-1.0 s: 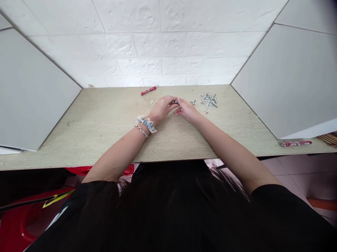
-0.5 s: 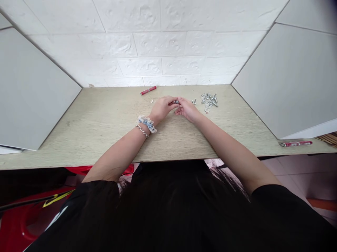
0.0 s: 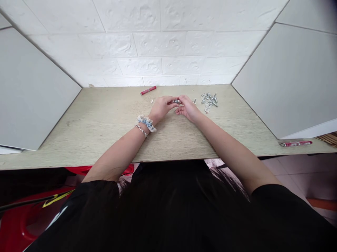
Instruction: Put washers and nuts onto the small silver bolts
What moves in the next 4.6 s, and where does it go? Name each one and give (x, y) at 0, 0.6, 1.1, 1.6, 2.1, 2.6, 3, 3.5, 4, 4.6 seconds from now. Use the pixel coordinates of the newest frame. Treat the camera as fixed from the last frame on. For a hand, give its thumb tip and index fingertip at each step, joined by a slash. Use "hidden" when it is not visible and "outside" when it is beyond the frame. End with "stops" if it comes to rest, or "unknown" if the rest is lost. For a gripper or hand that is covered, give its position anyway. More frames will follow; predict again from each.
right hand: (178, 97)/(177, 100) (178, 95)/(177, 100) (178, 99)/(179, 98) (179, 103)/(182, 98) (177, 93)/(177, 105) (178, 92)/(178, 103) (176, 98)/(177, 103) (176, 93)/(177, 106) (178, 103)/(179, 100) (181, 90)/(178, 108)

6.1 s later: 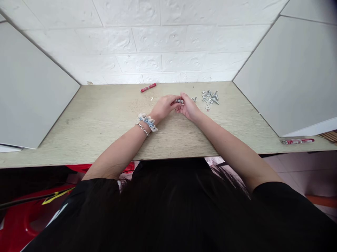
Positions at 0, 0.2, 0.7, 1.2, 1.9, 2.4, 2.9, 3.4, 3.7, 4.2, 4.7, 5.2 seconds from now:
small silver bolt with nut: (180, 102) (180, 102) (178, 99) (176, 98) (176, 97) (175, 97) (177, 97) (180, 99) (181, 100) (178, 97) (175, 96) (175, 96)
left hand: (180, 104)/(182, 100) (181, 104)/(183, 100) (180, 103)/(181, 98) (178, 102)/(179, 97) (177, 99)/(176, 97) (177, 98)/(176, 97) (178, 98)/(178, 95) (181, 102)/(182, 100) (182, 103)/(183, 99) (180, 100)/(180, 97) (177, 97)/(177, 95) (177, 98)/(177, 96)
right hand: (178, 90)/(177, 100) (180, 88)/(180, 103) (178, 91)/(179, 103) (177, 97)/(179, 97) (175, 100)/(180, 99) (176, 100)/(177, 98) (180, 91)/(178, 97) (182, 86)/(180, 105) (181, 87)/(180, 106) (178, 92)/(180, 104) (175, 96)/(177, 98) (174, 100)/(180, 97)

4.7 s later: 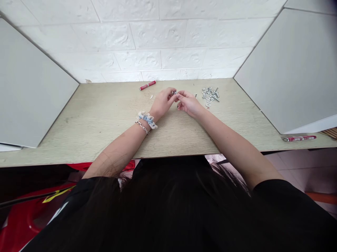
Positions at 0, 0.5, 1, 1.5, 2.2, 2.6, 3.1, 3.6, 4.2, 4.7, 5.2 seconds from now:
small silver bolt with nut: (174, 93) (174, 93) (176, 95) (180, 96) (181, 98) (178, 96) (176, 95) (175, 95) (177, 97) hidden hidden
left hand: (177, 95)/(176, 93) (177, 96)/(177, 94) (177, 96)/(177, 93) (180, 98)/(182, 95) (181, 100)/(184, 96) (179, 98)/(181, 94) (178, 97)/(178, 95) (178, 96)/(174, 96) (181, 98)/(180, 99) (183, 104)/(183, 106) (179, 94)/(177, 96)
right hand: (174, 94)/(177, 96) (173, 98)/(179, 95) (180, 103)/(178, 96) (185, 81)/(178, 98) (182, 83)/(179, 100) (179, 85)/(179, 99) (177, 91)/(179, 95) (175, 93)/(180, 93) (181, 84)/(179, 96) (178, 86)/(182, 102) (175, 89)/(177, 97)

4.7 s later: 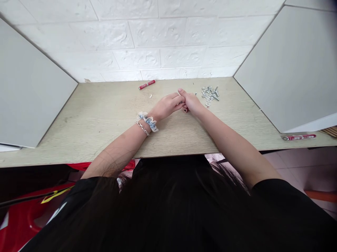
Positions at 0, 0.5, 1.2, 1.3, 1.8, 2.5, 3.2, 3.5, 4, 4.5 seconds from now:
left hand: (182, 103)/(183, 105) (178, 93)/(176, 96) (179, 98)/(179, 98) (180, 100)/(181, 101) (177, 98)/(179, 98) (179, 99)/(181, 100) (179, 99)/(181, 101) (178, 99)/(180, 100) (178, 99)/(179, 100) (175, 96)/(175, 96)
right hand: (177, 86)/(181, 101) (175, 89)/(176, 97) (179, 85)/(179, 95) (178, 84)/(179, 98) (177, 86)/(178, 97) (180, 86)/(181, 93) (177, 87)/(182, 97) (177, 93)/(179, 95) (177, 90)/(181, 98) (182, 102)/(175, 98)

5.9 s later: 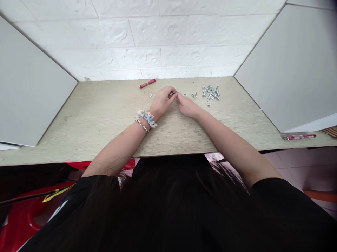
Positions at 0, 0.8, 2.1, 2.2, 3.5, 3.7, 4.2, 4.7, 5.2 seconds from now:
small silver bolt with nut: (173, 93) (173, 94) hidden hidden (177, 98) (177, 99) (173, 96) hidden hidden
left hand: (176, 95)/(175, 95) (175, 96)/(176, 96) (178, 98)/(183, 90) (178, 98)/(183, 91) (173, 102)/(180, 91) (172, 102)/(180, 93) (171, 97)/(175, 88) (169, 92)/(171, 91) (170, 101)/(166, 94)
right hand: (178, 103)/(170, 97) (175, 103)/(174, 97) (176, 92)/(173, 94) (175, 92)/(173, 95) (181, 102)/(176, 99) (181, 103)/(176, 99) (174, 102)/(171, 96) (174, 103)/(172, 104) (192, 93)/(191, 93)

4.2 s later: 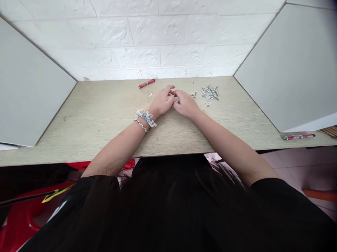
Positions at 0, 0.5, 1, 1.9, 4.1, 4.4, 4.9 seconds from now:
left hand: (170, 97)/(175, 88) (169, 92)/(171, 91) (170, 101)/(166, 94) (165, 98)/(158, 94) (115, 92)/(115, 92) (142, 85)/(145, 87) (179, 108)/(178, 112)
right hand: (174, 102)/(170, 96) (173, 103)/(172, 104) (192, 93)/(191, 93) (188, 95)/(184, 97) (221, 82)/(214, 79) (234, 80)/(230, 75) (213, 87)/(213, 87)

